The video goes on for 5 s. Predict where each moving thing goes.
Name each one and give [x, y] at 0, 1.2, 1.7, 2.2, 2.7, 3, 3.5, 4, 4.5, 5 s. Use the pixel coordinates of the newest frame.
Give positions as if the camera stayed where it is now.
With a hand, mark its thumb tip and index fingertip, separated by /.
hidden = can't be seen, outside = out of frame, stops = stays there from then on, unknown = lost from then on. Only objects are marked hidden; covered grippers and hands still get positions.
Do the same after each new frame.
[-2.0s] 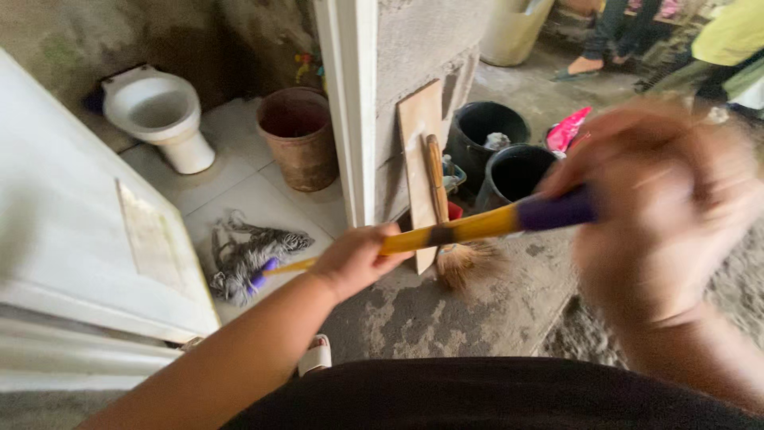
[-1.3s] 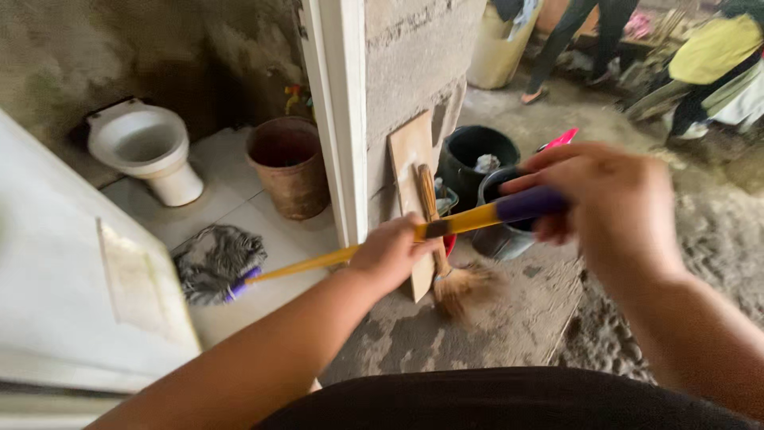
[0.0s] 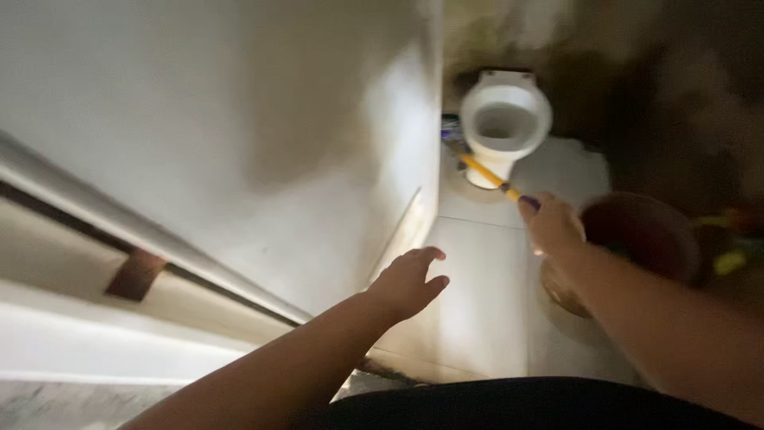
string mop with yellow and purple handle: [487, 174] [485, 200] [528, 310] [538, 280] [563, 265] [573, 318] [554, 241] outside outside outside
left hand: [442, 282]/[436, 260] [477, 298]/[474, 253] [627, 419]/[612, 366] [573, 365]/[599, 323] [619, 341]/[632, 290] [710, 418]/[656, 389] [513, 339]/[529, 282] outside outside outside
right hand: [515, 211]/[522, 208] [534, 244]/[536, 238] outside outside/[642, 419] [691, 356]/[662, 336] outside [563, 306]/[560, 307] outside unknown

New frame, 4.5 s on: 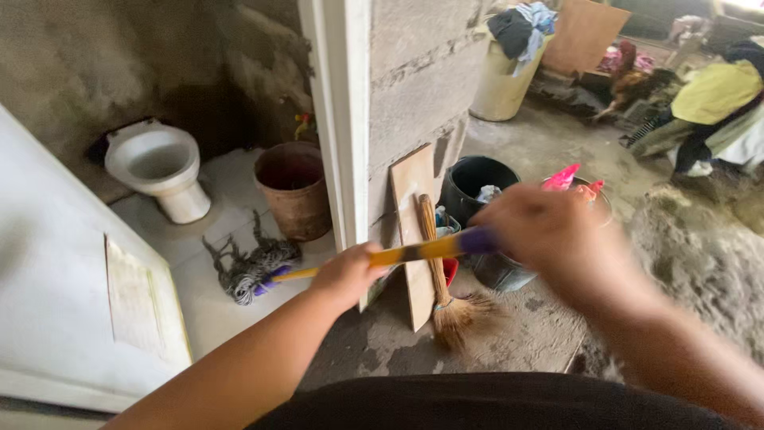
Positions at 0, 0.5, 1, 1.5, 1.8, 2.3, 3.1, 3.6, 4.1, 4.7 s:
string mop with yellow and purple handle: [313, 272] [380, 296] [355, 300] [275, 341] [357, 331] [243, 275] [296, 243] [247, 222] [335, 254] [353, 269]
left hand: [385, 269]/[380, 272] [458, 317]/[442, 312] [455, 276]/[437, 272] [349, 335]/[336, 331] [452, 312]/[431, 323] [318, 283]/[308, 282] [422, 238]/[417, 223] [312, 255]/[307, 253] [444, 288]/[440, 272] [422, 282]/[410, 280]
right hand: [501, 216]/[495, 234] [614, 312]/[602, 315] [708, 136]/[674, 169] [461, 316]/[442, 325] outside/[709, 184] [357, 284]/[343, 269] [529, 205]/[527, 203] [301, 251]/[308, 253] [510, 295]/[492, 279] [477, 253]/[468, 262]

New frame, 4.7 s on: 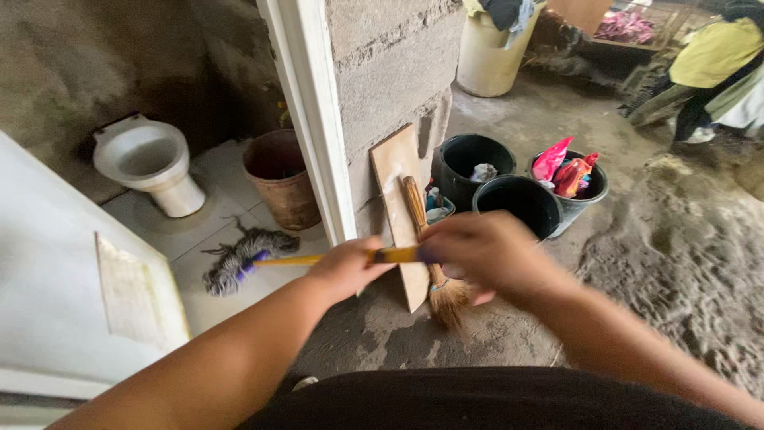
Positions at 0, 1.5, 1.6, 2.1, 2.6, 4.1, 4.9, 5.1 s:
string mop with yellow and purple handle: [309, 259] [281, 281] [305, 275] [212, 246] [228, 229] [206, 162] [225, 220] [221, 209]
left hand: [389, 268]/[378, 267] [375, 285]/[357, 297] [408, 265]/[392, 276] [299, 235]/[290, 249] [293, 266]/[298, 240] [231, 257]/[221, 230] [305, 242]/[309, 230] [275, 241]/[270, 199]
right hand: [423, 241]/[419, 249] [428, 302]/[411, 291] [471, 249]/[462, 240] [292, 214]/[292, 220] [294, 251]/[287, 255] [249, 195]/[253, 199] [301, 244]/[305, 233] [297, 235]/[299, 229]

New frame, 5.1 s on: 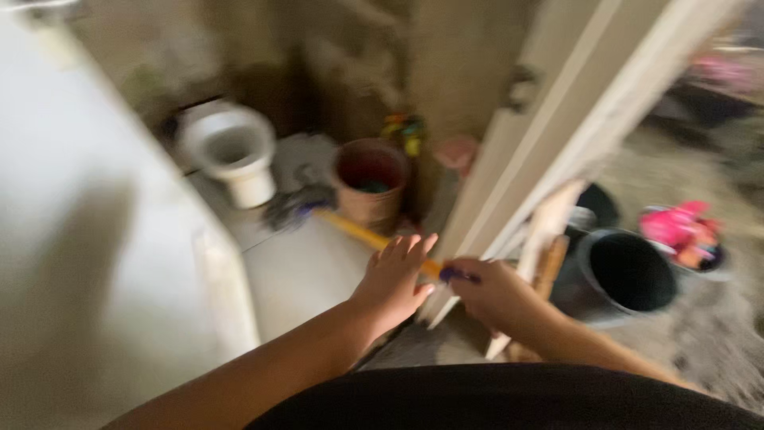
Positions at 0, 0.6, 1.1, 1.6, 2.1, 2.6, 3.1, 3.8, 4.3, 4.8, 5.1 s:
string mop with yellow and purple handle: [366, 236] [374, 257] [478, 340] [436, 384] [548, 356] [421, 398] [471, 403] [368, 249] [343, 222] [381, 204] [330, 178]
left hand: [429, 289]/[430, 239] [409, 331]/[403, 282] [545, 352]/[527, 339] [472, 364]/[458, 355] [551, 363]/[535, 355] [456, 361]/[439, 356] [560, 420]/[540, 410] [433, 267]/[422, 262] [398, 276]/[401, 258] [495, 239]/[489, 229] [399, 198]/[397, 178]
right hand: [457, 288]/[449, 275] [441, 349]/[432, 328] outside outside outside outside outside [491, 290]/[491, 279] [398, 269]/[400, 269] [502, 224]/[502, 224] [394, 192]/[393, 184]

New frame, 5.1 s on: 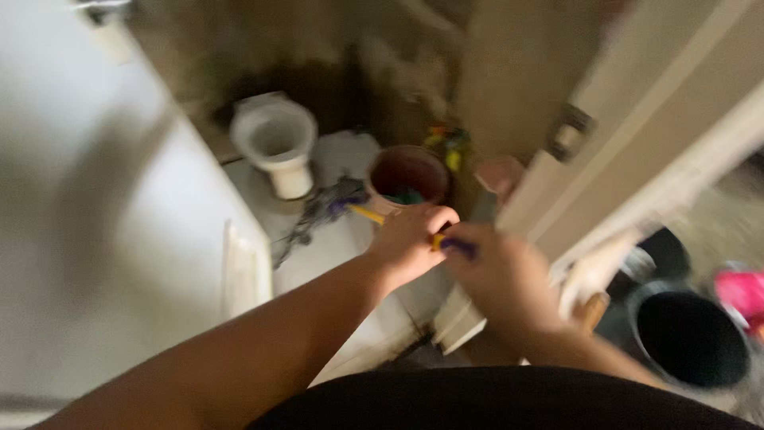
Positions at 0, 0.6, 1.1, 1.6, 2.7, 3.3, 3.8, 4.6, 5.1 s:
string mop with yellow and purple handle: [380, 219] [368, 166] [392, 270] [391, 265] outside [478, 426] outside [368, 349] outside
left hand: [450, 249]/[451, 226] [315, 359]/[311, 340] [447, 352]/[474, 295] [486, 295]/[463, 286] outside outside outside [406, 378]/[403, 353] outside
right hand: [447, 252]/[447, 240] [352, 227]/[361, 227] [479, 395]/[463, 340] [563, 314]/[557, 315] outside outside outside outside/[448, 429] outside

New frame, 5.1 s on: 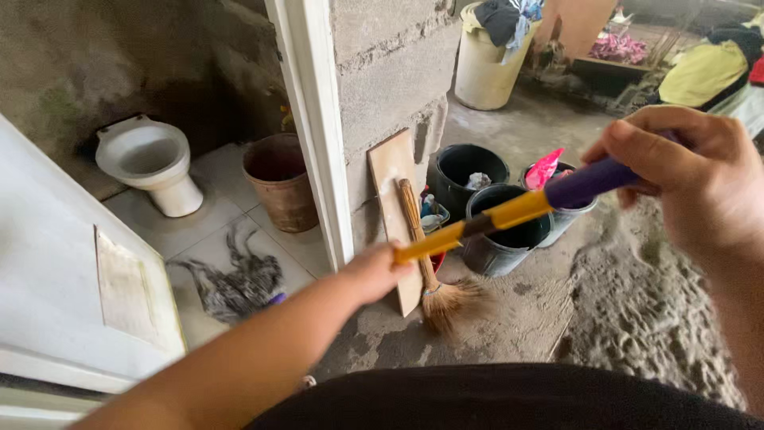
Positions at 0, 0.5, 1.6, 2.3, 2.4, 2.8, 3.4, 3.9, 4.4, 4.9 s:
string mop with yellow and purple handle: [340, 277] [283, 298] [300, 258] [267, 261] [307, 270] [257, 261] [274, 278] [330, 300] [293, 304] [284, 275]
left hand: [413, 271]/[404, 270] [329, 298]/[320, 296] [371, 278]/[366, 271] [381, 295]/[383, 282] [416, 307]/[421, 298] [369, 294]/[362, 292] [355, 334]/[360, 313] [459, 323]/[447, 319] [359, 338]/[348, 331] [381, 307]/[363, 309]
right hand: [617, 145]/[600, 168] [415, 288]/[400, 287] [503, 224]/[455, 251] [436, 283]/[443, 281] [519, 283]/[522, 278] [417, 264]/[421, 274] [392, 359]/[389, 331] [557, 295]/[540, 291] [385, 361]/[387, 343] [415, 300]/[419, 301]

